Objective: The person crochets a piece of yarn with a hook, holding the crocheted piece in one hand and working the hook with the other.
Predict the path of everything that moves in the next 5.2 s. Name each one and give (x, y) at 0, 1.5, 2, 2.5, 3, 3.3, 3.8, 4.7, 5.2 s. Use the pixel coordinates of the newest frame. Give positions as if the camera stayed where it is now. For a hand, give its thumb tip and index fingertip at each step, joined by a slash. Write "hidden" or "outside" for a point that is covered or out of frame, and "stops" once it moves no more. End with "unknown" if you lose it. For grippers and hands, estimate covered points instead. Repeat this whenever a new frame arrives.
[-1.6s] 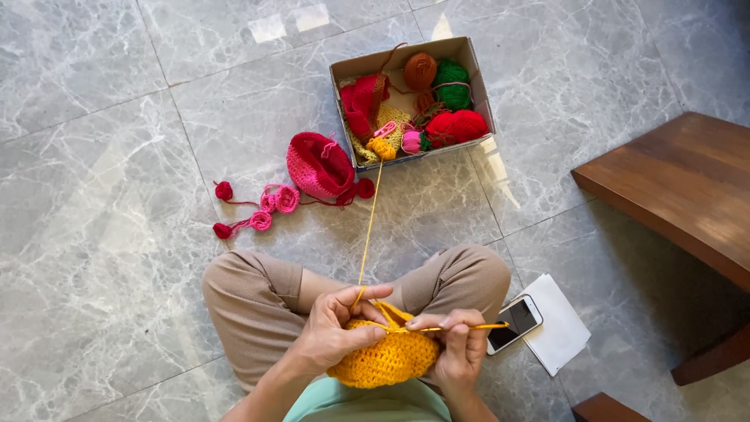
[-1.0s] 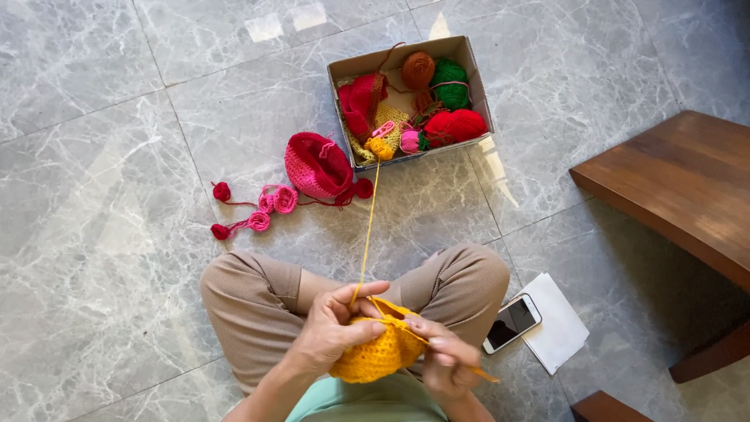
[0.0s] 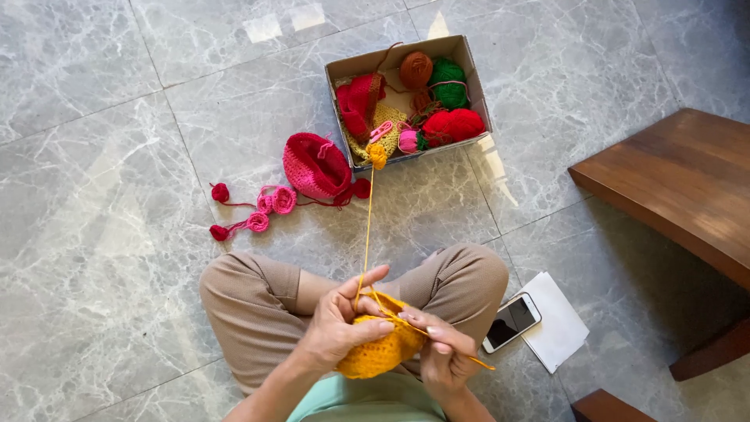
yellow crocheted piece: (381, 345) (366, 369) (385, 345) (380, 350) (380, 347) (378, 336) (379, 340) (383, 314) (377, 331)
orange crochet hook: (439, 342) (441, 336) (428, 315) (437, 320) (443, 328) (406, 341) (440, 328) (425, 355) (420, 333)
small yellow yarn bundle: (376, 155) (348, 171) (395, 196) (392, 202) stops
left hand: (386, 329)/(383, 270) (357, 359)/(389, 320) (389, 338)/(377, 261) (380, 336)/(380, 274) (369, 334)/(374, 283) (387, 333)/(380, 274) (370, 330)/(378, 294) (382, 335)/(373, 278) (386, 338)/(338, 262)
right hand: (440, 351)/(434, 333) (455, 335)/(442, 333) (441, 316)/(428, 309) (443, 322)/(432, 312) (452, 329)/(442, 324) (391, 340)/(396, 334) (459, 332)/(445, 324) (410, 354)/(411, 342) (415, 342)/(412, 328)

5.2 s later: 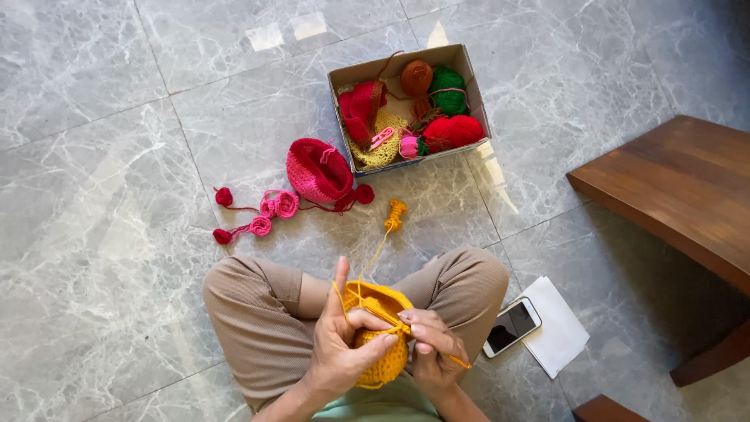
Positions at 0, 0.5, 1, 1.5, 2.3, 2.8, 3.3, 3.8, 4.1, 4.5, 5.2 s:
yellow crocheted piece: (379, 334) (379, 340) (382, 331) (386, 336) (372, 344) (385, 326) (369, 352) (386, 336) (379, 354) (382, 348) (376, 330)
orange crochet hook: (422, 336) (420, 346) (441, 330) (414, 329) (445, 321) (412, 352) (442, 332) (426, 332) (434, 321) (442, 326) (448, 324)
left hand: (388, 341)/(341, 266) (385, 343)/(350, 265) (381, 335)/(371, 273) (392, 333)/(357, 271) (375, 338)/(385, 287) (389, 335)/(368, 264) (370, 348)/(385, 294) (385, 342)/(376, 267) (378, 336)/(380, 280) (370, 332)/(376, 285) (373, 328)/(382, 296)
right hand: (416, 345)/(414, 331) (420, 359)/(414, 342) (449, 335)/(435, 324) (397, 329)/(398, 316) (461, 319)/(447, 314) (392, 339)/(395, 332) (458, 334)/(445, 328) (418, 331)/(417, 323) (443, 324)/(431, 316) (450, 326)/(441, 325) (465, 325)/(449, 320)

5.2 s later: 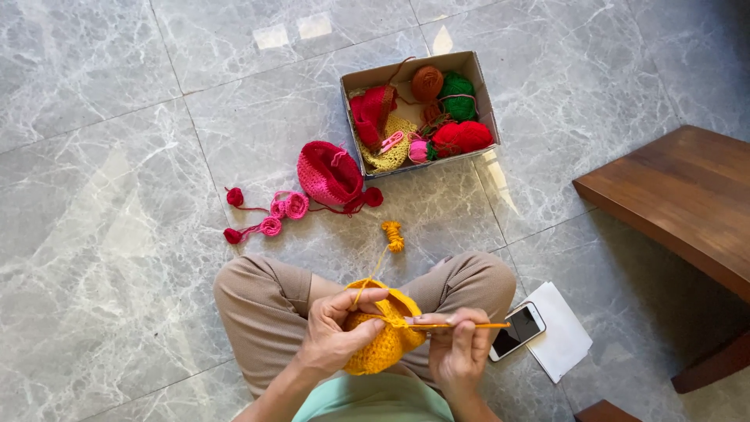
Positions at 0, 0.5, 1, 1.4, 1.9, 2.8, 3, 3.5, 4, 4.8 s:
yellow crocheted piece: (381, 331) (393, 328) (378, 350) (390, 338) (383, 346) (387, 344) (385, 342) (379, 357) (386, 335) (384, 340)
orange crochet hook: (452, 326) (414, 340) (452, 335) (431, 345) (437, 343) (432, 320) (429, 331) (430, 319) (417, 358) (428, 342)
left hand: (377, 329)/(387, 296) (397, 333)/(380, 271) (376, 338)/(387, 299) (398, 335)/(386, 278) (392, 341)/(390, 270) (393, 346)/(392, 276) (383, 337)/(383, 278) (377, 342)/(387, 291) (382, 333)/(380, 282) (395, 339)/(398, 295)
right hand: (470, 327)/(454, 322) (403, 337)/(405, 330) (465, 339)/(455, 331) (421, 344)/(423, 336) (435, 350)/(432, 335) (443, 325)/(429, 318) (424, 334)/(417, 326) (453, 316)/(435, 316) (400, 351)/(405, 341) (417, 344)/(416, 332)

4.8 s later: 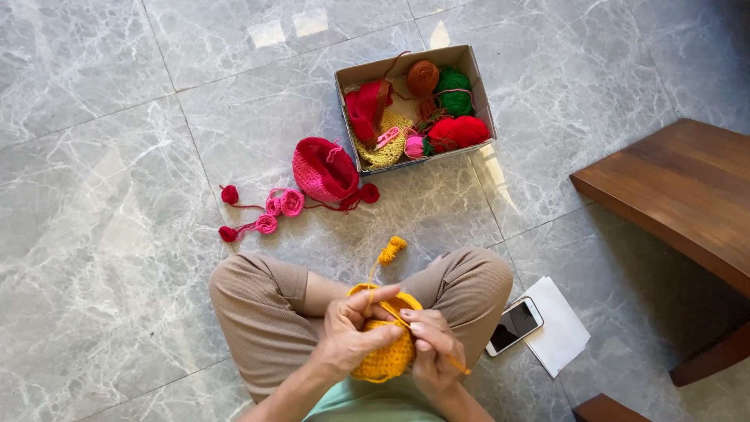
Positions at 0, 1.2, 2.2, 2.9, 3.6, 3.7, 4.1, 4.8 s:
yellow crocheted piece: (383, 336) (389, 335) (380, 346) (386, 353) (382, 342) stops
orange crochet hook: (427, 339) (432, 338) (442, 325) (444, 324) (430, 351) (440, 346) (437, 331) (442, 341)
left hand: (394, 335)/(396, 291) (396, 329)/(373, 262) (388, 342)/(398, 290) (383, 333)/(389, 288) (384, 331)/(384, 281) (380, 327)/(382, 282) (384, 329)/(388, 291) (382, 334)/(380, 270)
right hand: (416, 341)/(414, 328) (427, 342)/(424, 330) (460, 327)/(442, 321) (450, 326)/(439, 317) (416, 349)/(419, 339) (437, 354)/(434, 338) (443, 332)/(436, 328) (447, 349)/(441, 335)

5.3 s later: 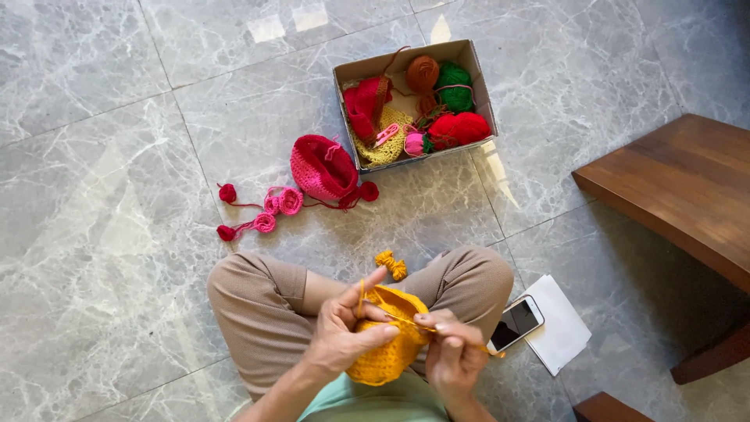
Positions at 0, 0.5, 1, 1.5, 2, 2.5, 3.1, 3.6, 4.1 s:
yellow crocheted piece: (386, 339) (384, 341) (375, 352) (385, 344) (380, 360) (387, 327) (384, 340) (385, 335) (375, 348)
orange crochet hook: (444, 335) (432, 354) (443, 331) (442, 335) (437, 313) (414, 347) (444, 340) (425, 353) (453, 335)
left hand: (391, 335)/(382, 273) (395, 345)/(388, 271) (369, 349)/(390, 298) (384, 348)/(387, 281) (383, 341)/(390, 285) (387, 330)/(374, 265) (383, 329)/(384, 286) (392, 334)/(378, 265) (377, 336)/(383, 282)
right hand: (451, 344)/(442, 331) (418, 354)/(418, 341) (464, 329)/(447, 326) (426, 332)/(422, 322) (456, 308)/(441, 308) (400, 340)/(402, 336) (449, 349)/(441, 334) (409, 348)/(411, 339) (469, 341)/(457, 332)

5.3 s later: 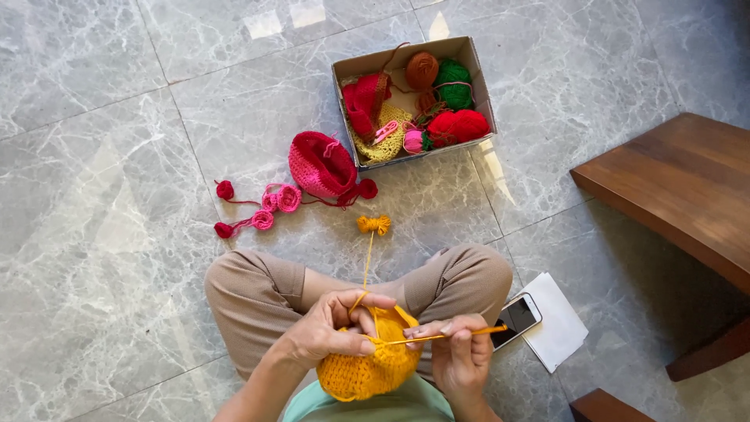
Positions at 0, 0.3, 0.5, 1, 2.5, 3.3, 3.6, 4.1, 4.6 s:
yellow crocheted piece: (369, 358) (378, 341) (384, 342) (384, 343) (380, 336) (370, 345) (383, 341) (384, 341) (369, 355)
orange crochet hook: (446, 335) (431, 329) (436, 320) (441, 342) (430, 334) (444, 330) (446, 329) (443, 339) (451, 332)
left hand: (367, 351)/(388, 303) (390, 338)/(390, 278) (379, 342)/(385, 281) (388, 339)/(389, 278) (386, 336)/(387, 285) (373, 335)/(379, 278) (392, 327)/(384, 266) (393, 333)/(383, 260) (370, 347)/(391, 294)
right hand: (463, 335)/(450, 330) (431, 334)/(421, 324) (445, 323)/(433, 316) (429, 338)/(429, 329) (439, 342)/(428, 331) (456, 334)/(446, 326) (453, 330)/(442, 323) (441, 347)/(437, 330) (470, 333)/(453, 328)

